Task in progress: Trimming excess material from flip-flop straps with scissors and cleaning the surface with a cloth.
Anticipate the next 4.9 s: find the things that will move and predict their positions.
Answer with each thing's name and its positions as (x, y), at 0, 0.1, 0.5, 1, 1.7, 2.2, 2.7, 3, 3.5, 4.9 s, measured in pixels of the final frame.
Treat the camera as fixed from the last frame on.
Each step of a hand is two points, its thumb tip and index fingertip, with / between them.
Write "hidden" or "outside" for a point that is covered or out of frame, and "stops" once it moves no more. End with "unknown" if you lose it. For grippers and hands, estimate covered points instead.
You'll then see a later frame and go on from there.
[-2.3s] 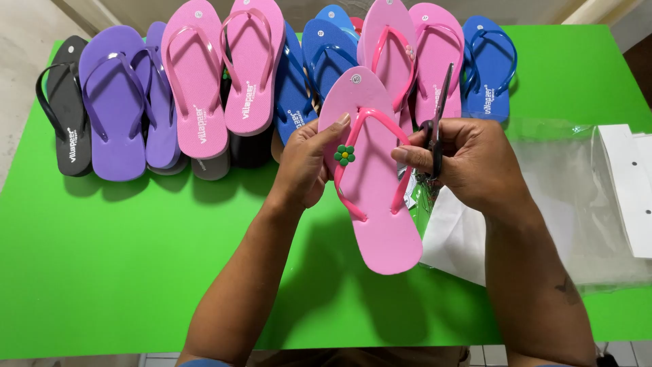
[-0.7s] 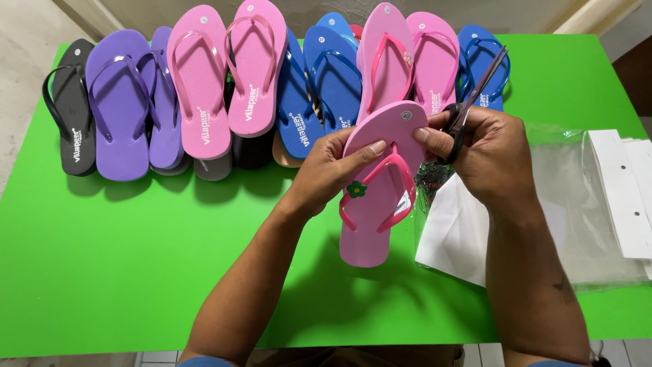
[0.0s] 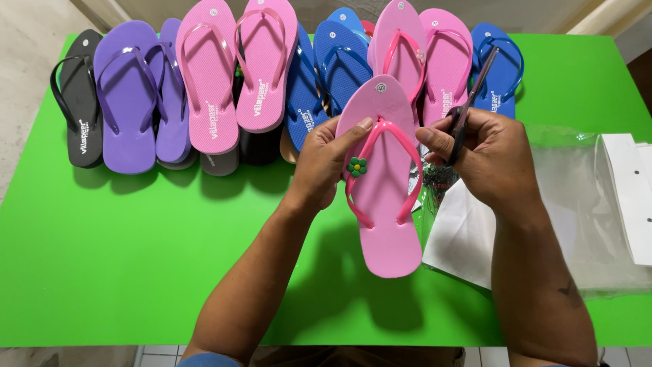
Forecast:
pink flip-flop with green flower: (383, 175) (383, 170) (392, 152) (398, 150) (360, 157) (373, 158) (419, 76) (367, 119) (324, 181) (346, 243)
black-handled scissors: (465, 112) (465, 111) (461, 118) (468, 114) (444, 133) (469, 113) (565, 97) (499, 118) (431, 184) (440, 182)
left hand: (370, 122)/(378, 122) (362, 118)/(367, 122) (357, 119)/(357, 113) (368, 125)/(360, 116) (366, 123)/(362, 119) (351, 109)/(360, 92) (411, 146)/(422, 160) (389, 140)/(404, 140) (355, 193)/(360, 200) (359, 201)/(347, 198)
right hand: (421, 133)/(434, 137) (421, 132)/(432, 136) (418, 138)/(425, 135) (425, 134)/(432, 128) (408, 160)/(415, 154) (424, 136)/(432, 132) (502, 89)/(502, 90) (439, 126)/(443, 118) (397, 193)/(407, 194) (407, 202)/(413, 197)

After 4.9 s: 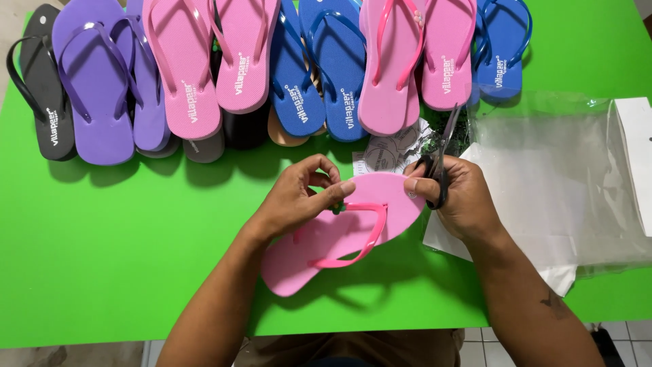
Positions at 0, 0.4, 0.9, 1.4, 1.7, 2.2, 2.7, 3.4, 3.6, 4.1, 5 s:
pink flip-flop with green flower: (341, 230) (346, 224) (336, 197) (329, 208) (329, 208) (337, 183) (350, 183) (355, 181) (355, 181) (339, 141) (317, 125)
black-handled scissors: (440, 161) (440, 161) (395, 201) (389, 201) (392, 198) (406, 173) (408, 175) (418, 169) (418, 169) (436, 161) (383, 210)
left hand: (352, 186)/(340, 183) (353, 191)/(355, 190) (336, 161)/(333, 165) (339, 170)/(334, 175) (338, 172)/(334, 175) (318, 149)/(315, 153) (297, 140)/(328, 145) (339, 175)/(332, 145) (335, 176)/(332, 142) (351, 179)/(341, 157) (327, 165)/(310, 140)
right hand: (404, 184)/(411, 178) (403, 174)/(413, 177) (384, 218)/(408, 219) (388, 224)/(418, 222) (387, 223)/(416, 222) (383, 193)/(384, 192) (382, 202)/(385, 196) (387, 193)/(393, 189) (389, 193)/(396, 188) (408, 173)/(425, 179) (376, 226)/(400, 242)

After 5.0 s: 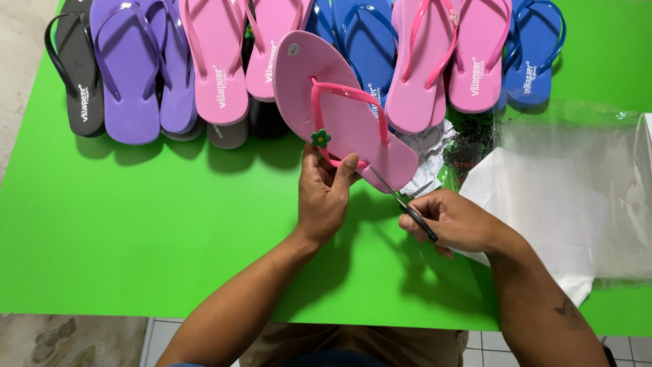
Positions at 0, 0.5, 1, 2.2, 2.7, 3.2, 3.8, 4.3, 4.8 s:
pink flip-flop with green flower: (343, 117) (341, 120) (361, 155) (335, 119) (340, 118) (368, 130) (345, 120) (383, 140) (346, 129)
black-handled scissors: (403, 206) (397, 204) (401, 207) (411, 204) (407, 210) (404, 209) (465, 160) (468, 157) (440, 175)
left hand: (351, 158)/(335, 132) (358, 166)/(345, 146) (370, 176)/(358, 165) (345, 164)/(333, 142) (352, 163)/(335, 141) (361, 179)/(351, 174) (348, 157)/(340, 146) (373, 171)/(369, 160) (362, 163)/(334, 140)
right hand: (396, 222)/(418, 239) (394, 224)/(421, 231) (390, 227)/(424, 235) (394, 226)/(423, 232) (398, 228)/(423, 239) (393, 232)/(428, 239) (449, 173)/(442, 187) (433, 172)/(431, 171) (422, 189)/(443, 193)

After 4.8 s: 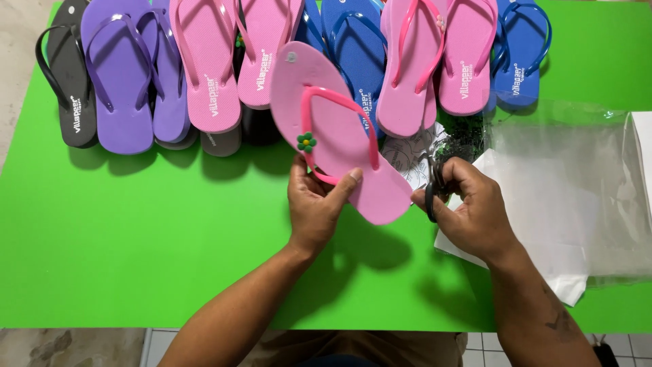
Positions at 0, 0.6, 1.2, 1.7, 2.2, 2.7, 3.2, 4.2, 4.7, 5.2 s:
pink flip-flop with green flower: (338, 136) (322, 127) (323, 128) (379, 173) (382, 211) (377, 236) (378, 228) (389, 245) (397, 262) (416, 130)
black-handled scissors: (432, 178) (402, 190) (404, 191) (455, 151) (476, 151) (448, 154) (443, 156) (430, 162) (434, 166) (543, 140)
left hand: (355, 169)/(327, 146) (341, 162)/(311, 138) (343, 164)/(312, 136) (352, 196)/(358, 176) (364, 184)/(395, 211) (380, 176)/(394, 174) (381, 192)/(386, 167) (375, 182)/(380, 174) (381, 187)/(389, 188) (323, 154)/(316, 134)
right hand: (415, 193)/(436, 196) (406, 209)/(423, 205) (408, 206)/(426, 208) (438, 168)/(427, 160) (432, 167)/(431, 159) (412, 171)/(418, 178) (406, 175)/(415, 160) (401, 187)/(406, 177) (401, 186)/(404, 178) (501, 149)/(496, 130)

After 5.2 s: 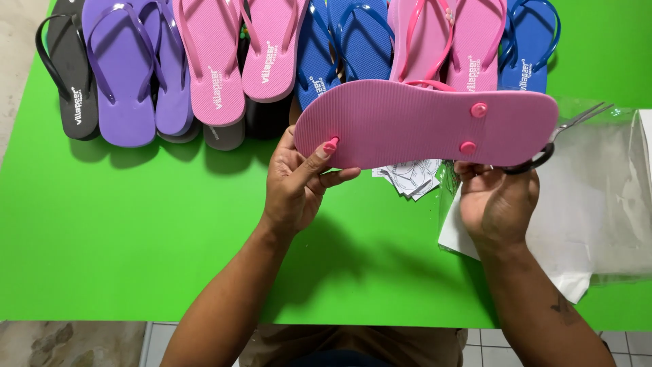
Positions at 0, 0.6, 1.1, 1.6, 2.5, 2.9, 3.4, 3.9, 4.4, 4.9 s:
pink flip-flop with green flower: (423, 125) (469, 96) (456, 99) (457, 88) (394, 75) (412, 99) (384, 173) (370, 210) (374, 191) (347, 186)
black-handled scissors: (552, 138) (529, 140) (396, 196) (394, 197) (390, 205) (435, 178) (473, 162) (442, 155) (463, 142) (433, 171)
left hand: (328, 149)/(320, 129) (359, 163)/(360, 142) (348, 157)/(356, 140) (352, 161)/(356, 144) (343, 162)/(341, 140) (383, 188)/(364, 158) (400, 240)/(349, 155) (379, 208)/(422, 187) (368, 204)/(360, 148) (320, 137)/(329, 157)
right hand: (509, 146)/(504, 126) (509, 139)/(487, 159) (395, 212)/(409, 214) (392, 216)/(406, 220) (385, 227)/(400, 230) (402, 198)/(423, 174) (434, 194)/(449, 173) (428, 171)/(425, 183) (445, 162)/(437, 168) (417, 182)/(422, 188)

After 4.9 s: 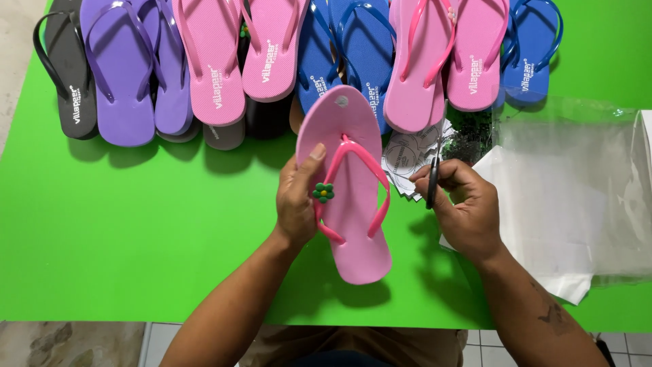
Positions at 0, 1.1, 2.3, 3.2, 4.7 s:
pink flip-flop with green flower: (348, 186) (353, 225) stops
black-handled scissors: (435, 171) (472, 149) (498, 144) (483, 144) (413, 197)
pink flip-flop with pink flower: (420, 56) (420, 56) (429, 92) (378, 44) (359, 172)
left hand: (322, 136)/(331, 157) (353, 170)/(364, 162) (402, 163)/(377, 126) (365, 126)/(343, 97) (336, 137)/(323, 114)
right hand: (419, 182)/(424, 188) (434, 169)/(452, 162) (461, 152)/(474, 152) (451, 159)/(461, 153) (390, 220)/(401, 196)

